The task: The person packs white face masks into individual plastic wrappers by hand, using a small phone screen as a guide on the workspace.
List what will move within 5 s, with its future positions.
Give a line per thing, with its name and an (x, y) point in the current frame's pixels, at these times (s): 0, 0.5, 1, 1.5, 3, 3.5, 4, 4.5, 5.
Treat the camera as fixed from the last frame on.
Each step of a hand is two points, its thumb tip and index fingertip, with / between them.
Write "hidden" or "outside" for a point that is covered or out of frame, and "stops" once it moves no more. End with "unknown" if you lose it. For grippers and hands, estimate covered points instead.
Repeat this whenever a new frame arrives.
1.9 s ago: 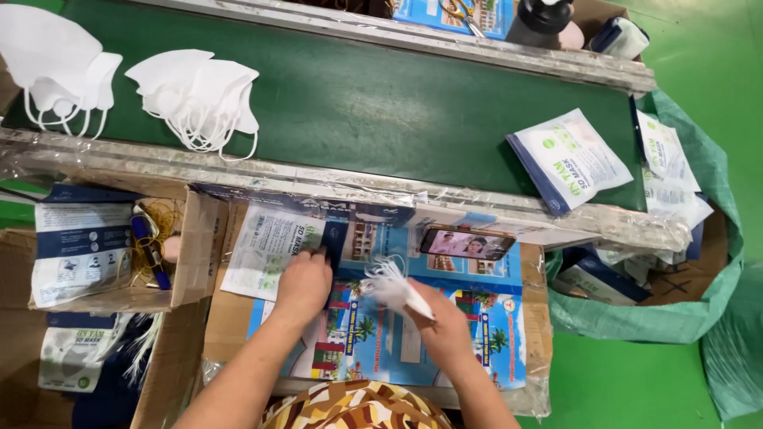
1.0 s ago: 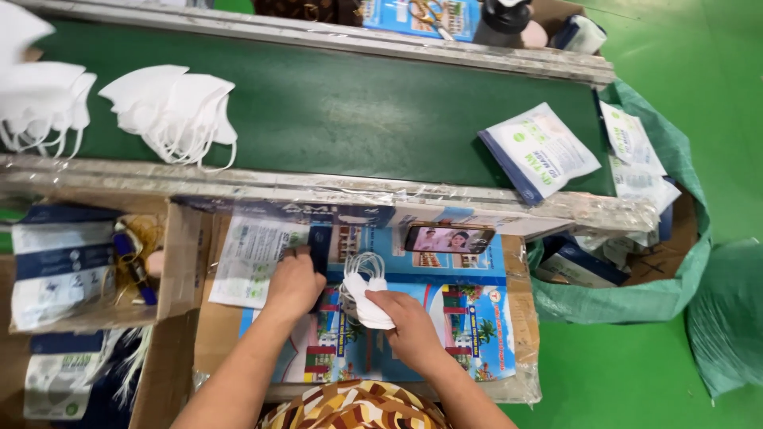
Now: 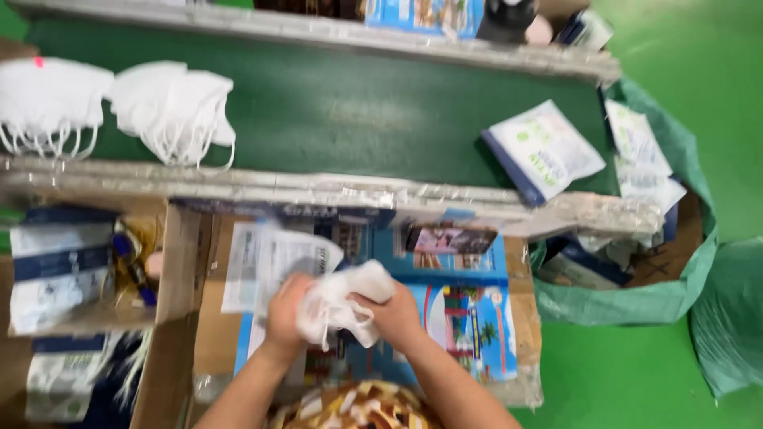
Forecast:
stack of white face masks: (346, 298) (359, 308) hidden hidden hidden hidden hidden hidden hidden
stack of white face masks: (175, 107) (175, 107) (175, 107) (175, 107) (378, 313) (413, 289) (368, 315) (374, 311) hidden
white and navy mask wrapper: (298, 272) (325, 346) (332, 332) (343, 302) (565, 157) stops
white and navy mask wrapper: (242, 268) (242, 268) (242, 268) (242, 268) (242, 268) (272, 276) (320, 291) (345, 360) (357, 345)
left hand: (333, 308)/(327, 303) (334, 293)/(331, 283) (318, 285)/(316, 282) (307, 263)/(304, 253) (357, 330)/(379, 292) (318, 280)/(314, 262) (355, 315)/(340, 310) (348, 299)/(347, 295) (342, 307)/(342, 298)
right hand: (350, 300)/(356, 286) (351, 338)/(351, 329) (359, 325)/(362, 311) (399, 296)/(395, 294) (365, 320)/(362, 299) (402, 309)/(403, 286) (370, 309)/(373, 300) (365, 340)/(359, 329) (370, 335)/(368, 317)

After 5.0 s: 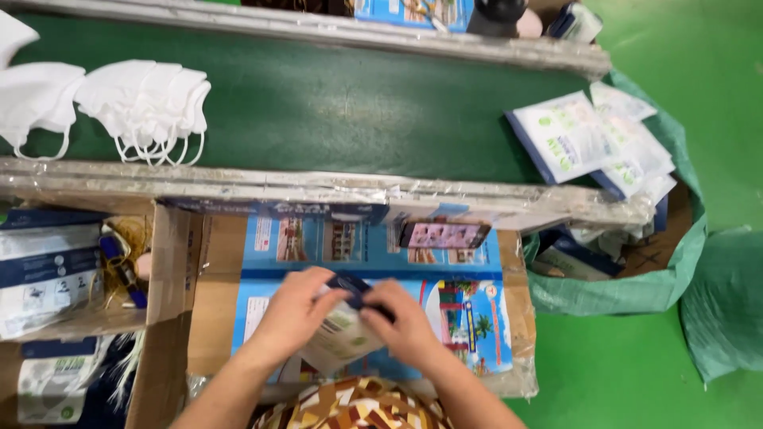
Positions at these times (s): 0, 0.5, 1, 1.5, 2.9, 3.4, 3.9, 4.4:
white and navy mask wrapper: (343, 329) (342, 347) (362, 318) (373, 302) (533, 202) (533, 202) (533, 202) hidden
stack of empty mask wrappers: hidden hidden hidden hidden outside (160, 386) (204, 326) (227, 290)
left hand: (333, 293)/(333, 284) (328, 311)/(329, 299) (58, 377)/(45, 376) (129, 334)/(118, 330) (138, 388)/(165, 353) (195, 328)/(221, 312) (235, 295)/(249, 262) (317, 341)/(311, 297)
right hand: (361, 321)/(360, 303) (383, 311)/(382, 303) (400, 299)/(397, 283) (354, 321)/(357, 312) (252, 406)/(229, 394) (287, 377)/(288, 372) (366, 329)/(370, 325) (360, 325)/(363, 322)

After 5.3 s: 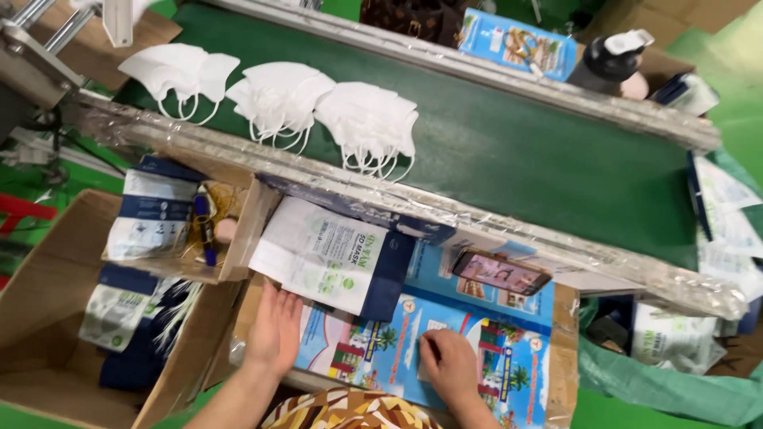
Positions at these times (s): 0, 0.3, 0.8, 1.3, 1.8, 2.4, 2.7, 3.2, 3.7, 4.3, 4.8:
stack of white face masks: (367, 122) (367, 122) (367, 122) (367, 122) (366, 138) (428, 302) (433, 329) (549, 426) (436, 353) (433, 328) hidden
stack of empty mask wrappers: (331, 257) (335, 258) (343, 273) stops
white and navy mask wrapper: hidden hidden hidden hidden hidden hidden hidden (336, 270) (336, 276) (389, 321) (388, 342)
left hand: (264, 289)/(283, 278) (276, 293)/(296, 285) (348, 359)/(348, 326) (204, 218)/(206, 205) (390, 170)/(376, 114) (387, 303)/(392, 284) (396, 354)/(428, 292) (383, 294)/(382, 269) (372, 280)/(365, 279) (397, 319)/(397, 311) (409, 330)/(408, 327)
right hand: (423, 341)/(426, 338) (424, 331)/(426, 326) (366, 363)/(368, 357) (432, 337)/(432, 323) (434, 342)/(438, 335) (441, 312)/(446, 291) (409, 349)/(441, 304) (501, 387)/(493, 363) (433, 367)/(431, 344) (405, 351)/(398, 342) (399, 375)/(396, 361)

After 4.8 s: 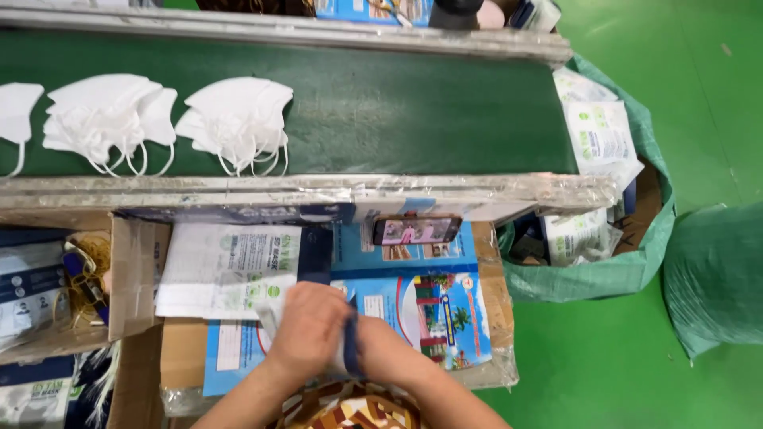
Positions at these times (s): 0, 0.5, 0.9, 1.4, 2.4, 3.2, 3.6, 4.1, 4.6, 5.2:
stack of white face masks: (236, 119) (236, 119) (236, 119) (303, 145) (509, 350) (370, 299) (348, 311) hidden hidden hidden
stack of white face masks: (110, 119) (110, 119) (110, 119) (110, 119) (110, 119) (110, 119) (110, 119) (110, 119) (110, 119) (158, 88)
white and navy mask wrapper: (312, 328) (335, 347) (356, 265) (612, 123) stops
white and navy mask wrapper: hidden hidden hidden hidden (254, 274) (318, 277) (322, 353) (328, 329) (342, 328) (548, 141)
left hand: (339, 309)/(338, 306) (338, 322)/(336, 314) (301, 234)/(293, 214) (295, 172)/(297, 157) (319, 284)/(310, 260) (332, 305)/(324, 306) (327, 295)/(321, 279) (320, 296)/(320, 297) (338, 305)/(333, 295) (182, 130)/(169, 104)
right hand: (347, 353)/(342, 341) (351, 325)/(354, 323) (404, 286)/(402, 286) (411, 289)/(413, 263) (425, 300)/(416, 294) (365, 297)/(368, 285) (346, 342)/(341, 331) (353, 341)/(353, 334) (369, 319)/(369, 314) (419, 291)/(408, 281)

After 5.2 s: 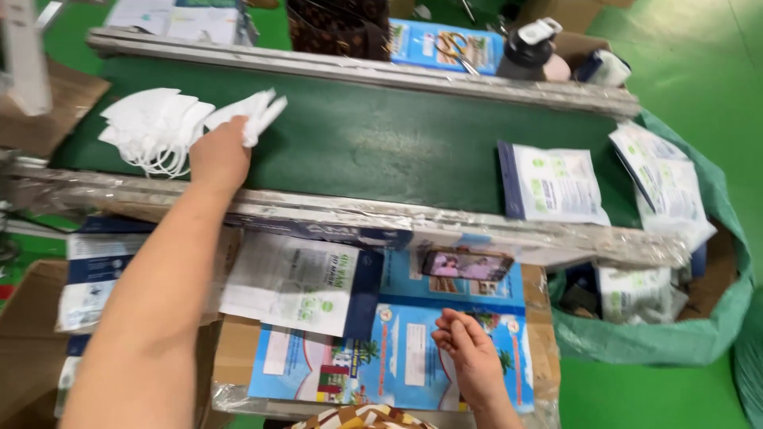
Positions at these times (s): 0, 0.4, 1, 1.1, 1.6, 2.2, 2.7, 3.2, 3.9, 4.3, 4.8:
stack of white face masks: (248, 116) (394, 330) (412, 333) (409, 345) (509, 400) (395, 367) (418, 343) hidden hidden hidden hidden
white and navy mask wrapper: (552, 184) (552, 184) (552, 184) (552, 184) (552, 184) (552, 184) (552, 184) (552, 184) (552, 184) (623, 180) (644, 207)
white and navy mask wrapper: hidden hidden hidden hidden (297, 287) (335, 297) (356, 324) (348, 343) (402, 355) (497, 220) (625, 230)
left hand: (254, 149)/(246, 125) (372, 340)/(379, 317) (388, 345)/(403, 303) (388, 346)/(402, 309) (359, 306)/(354, 281) (363, 320)/(362, 317) (379, 334)/(376, 321) (377, 335)/(374, 330) (377, 321)/(380, 311) (392, 200)/(382, 178) (391, 199)/(383, 186)
right hand: (457, 325)/(446, 313) (407, 343)/(408, 307) (391, 363)/(402, 317) (394, 368)/(397, 329) (450, 362)/(452, 363) (403, 369)/(403, 337) (386, 366)/(380, 354) (383, 382)/(378, 370) (437, 351)/(439, 346) (541, 192)/(542, 181) (606, 225)/(622, 199)

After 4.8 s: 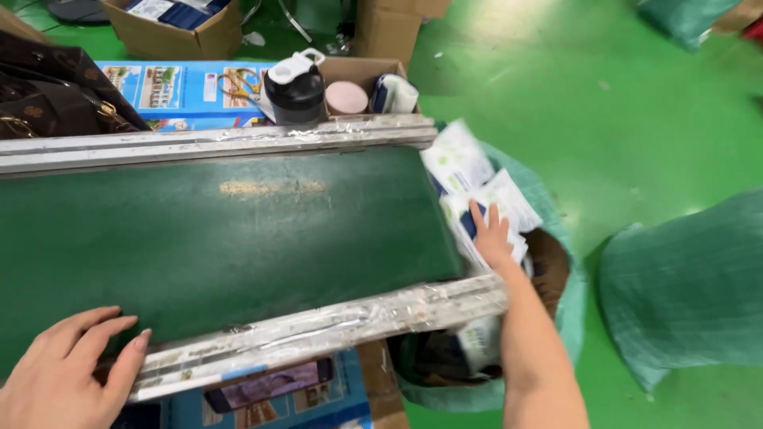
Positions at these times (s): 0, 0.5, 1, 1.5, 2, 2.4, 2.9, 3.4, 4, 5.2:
green sack with cardboard lining: (501, 298) (501, 298) (501, 298) (491, 180) (485, 261) (488, 240) (484, 256) (504, 277) stops
left hand: (136, 342)/(119, 323) (133, 339)/(119, 321) (115, 362)/(102, 349) (113, 367)/(105, 351) (107, 381)/(100, 363) (118, 366)/(110, 350) (110, 371)/(104, 357) (102, 374)/(91, 364) (35, 364)/outside outside
right hand: (464, 238)/(473, 205) (450, 327)/(455, 315) (597, 325)/(656, 303) (573, 228)/(585, 199) (563, 314)/(584, 275) (549, 341)/(555, 327) (472, 353)/(470, 340) (535, 311)/(541, 300) outside outside

